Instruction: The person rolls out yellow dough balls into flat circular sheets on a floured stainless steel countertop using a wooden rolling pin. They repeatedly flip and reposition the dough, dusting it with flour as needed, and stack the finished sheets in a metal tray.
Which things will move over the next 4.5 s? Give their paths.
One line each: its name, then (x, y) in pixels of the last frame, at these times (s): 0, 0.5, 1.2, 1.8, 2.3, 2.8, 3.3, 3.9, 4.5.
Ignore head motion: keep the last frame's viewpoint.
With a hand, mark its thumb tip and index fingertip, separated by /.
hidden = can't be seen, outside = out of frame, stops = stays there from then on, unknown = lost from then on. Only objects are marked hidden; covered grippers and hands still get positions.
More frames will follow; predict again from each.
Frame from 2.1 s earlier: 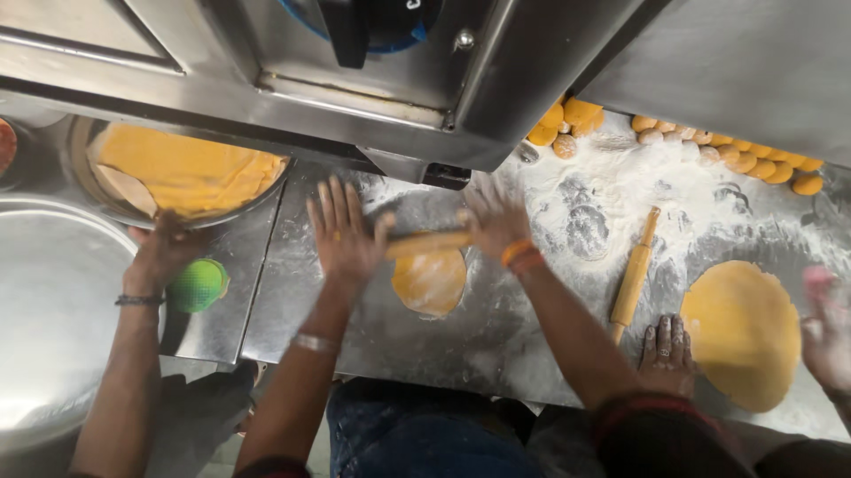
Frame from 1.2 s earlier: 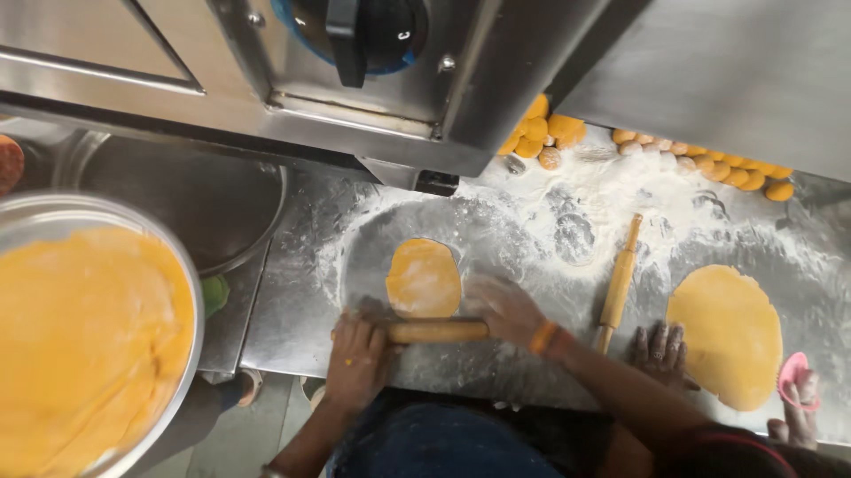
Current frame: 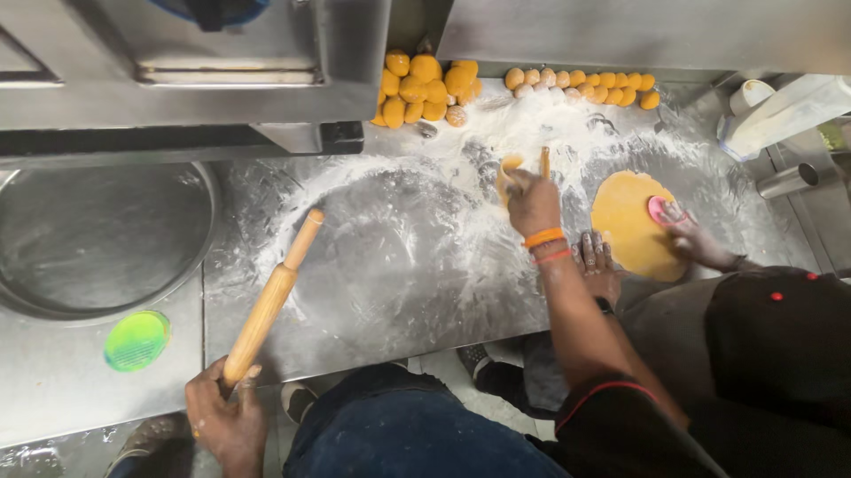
wooden rolling pin: (267, 305) (272, 294) (210, 313) (228, 304) (358, 264) (362, 264) (368, 250) (368, 245) (350, 302)
yellow dough sheet: (509, 181) (478, 175) (394, 208) (324, 254) (350, 266) stops
left hand: (256, 369)/(229, 362) (264, 354)/(238, 354) (209, 376)/(179, 376) (204, 371)/(173, 363) (328, 268)/(321, 224) (337, 243)/(338, 199) (337, 225)/(321, 187) (331, 228)/(312, 189) (311, 326)/(289, 276)
right hand: (513, 188)/(510, 177) (503, 165)/(505, 168) (439, 235)/(418, 231) (316, 282)/(300, 247) (401, 267)/(413, 235) (398, 288)/(415, 254) (412, 259)/(425, 230) (413, 240)/(424, 207) (398, 320)/(407, 282)

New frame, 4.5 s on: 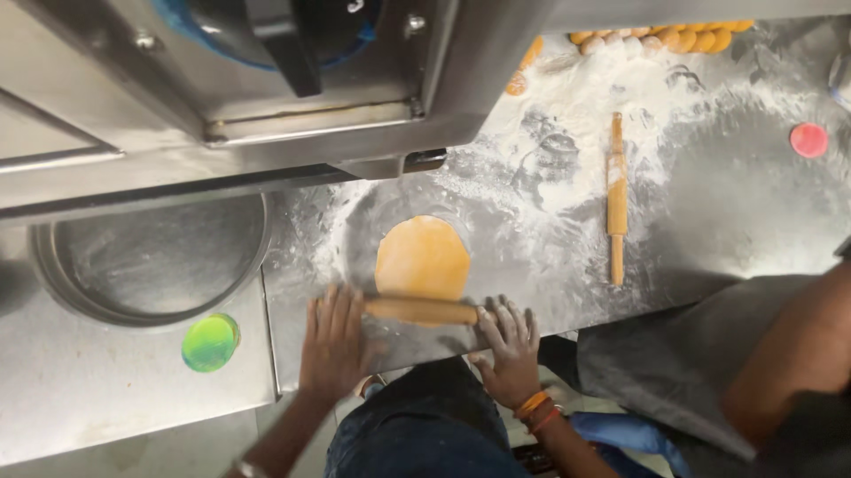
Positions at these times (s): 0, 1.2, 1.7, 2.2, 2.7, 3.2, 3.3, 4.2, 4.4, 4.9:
wooden rolling pin: (419, 312) (415, 249) (423, 250) (424, 255) (414, 257) (428, 265) (424, 225) (431, 317) (421, 221) (434, 247)
left hand: (381, 337)/(358, 286) (368, 240)/(330, 204) (388, 247)/(346, 207) (385, 255)/(349, 215) (372, 262)/(331, 227) (396, 277)/(360, 231) (388, 203)/(353, 174) (397, 345)/(367, 294) (376, 199)/(343, 180) (398, 243)/(372, 202)
right hand: (468, 330)/(477, 290) (457, 231)/(455, 193) (469, 229)/(470, 191) (467, 246)/(468, 210) (453, 234)/(448, 202) (483, 255)/(483, 216) (471, 204)/(476, 167) (479, 323)/(487, 279) (467, 181)/(474, 163) (480, 223)/(488, 188)

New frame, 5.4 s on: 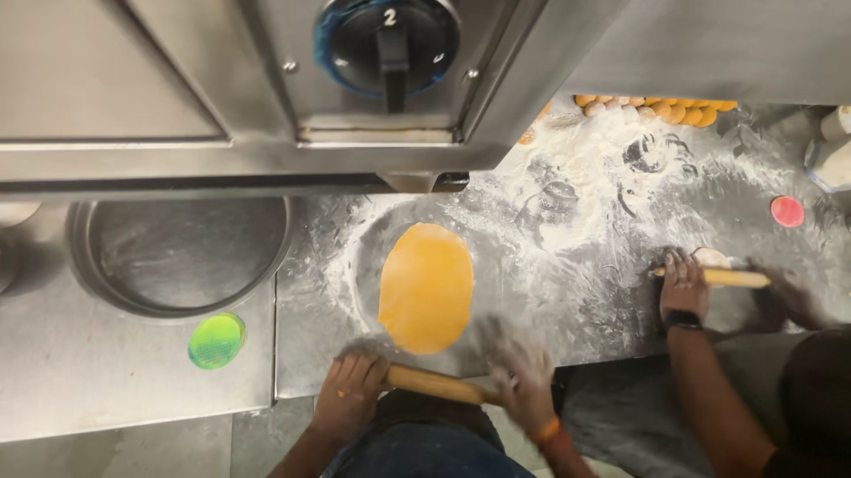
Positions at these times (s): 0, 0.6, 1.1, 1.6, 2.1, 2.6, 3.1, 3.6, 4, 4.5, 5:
wooden rolling pin: (433, 385) (294, 254) (287, 248) (287, 248) (287, 248) (287, 248) (287, 248) (287, 248) (295, 244) (297, 232) (427, 283)
yellow dough sheet: (427, 288) (413, 284) (414, 285) (417, 302) (406, 251) (416, 266) stops
left hand: (384, 384)/(383, 359) (284, 319)/(265, 316) (317, 334)/(294, 321) (389, 297)/(362, 259) (393, 286)/(392, 275) (367, 337)/(363, 330) (330, 345)/(318, 339) (299, 352)/(292, 344) (319, 315)/(275, 292) (315, 276)/(273, 269) (386, 303)/(393, 275)
right hand: (495, 370)/(499, 343) (409, 231)/(407, 212) (408, 230)/(410, 224) (424, 272)/(419, 259) (474, 248)/(467, 239) (558, 231)/(591, 208) (417, 304)/(415, 270) (398, 299)/(399, 259) (406, 314)/(398, 280) (439, 299)/(433, 277) (481, 291)/(496, 257)

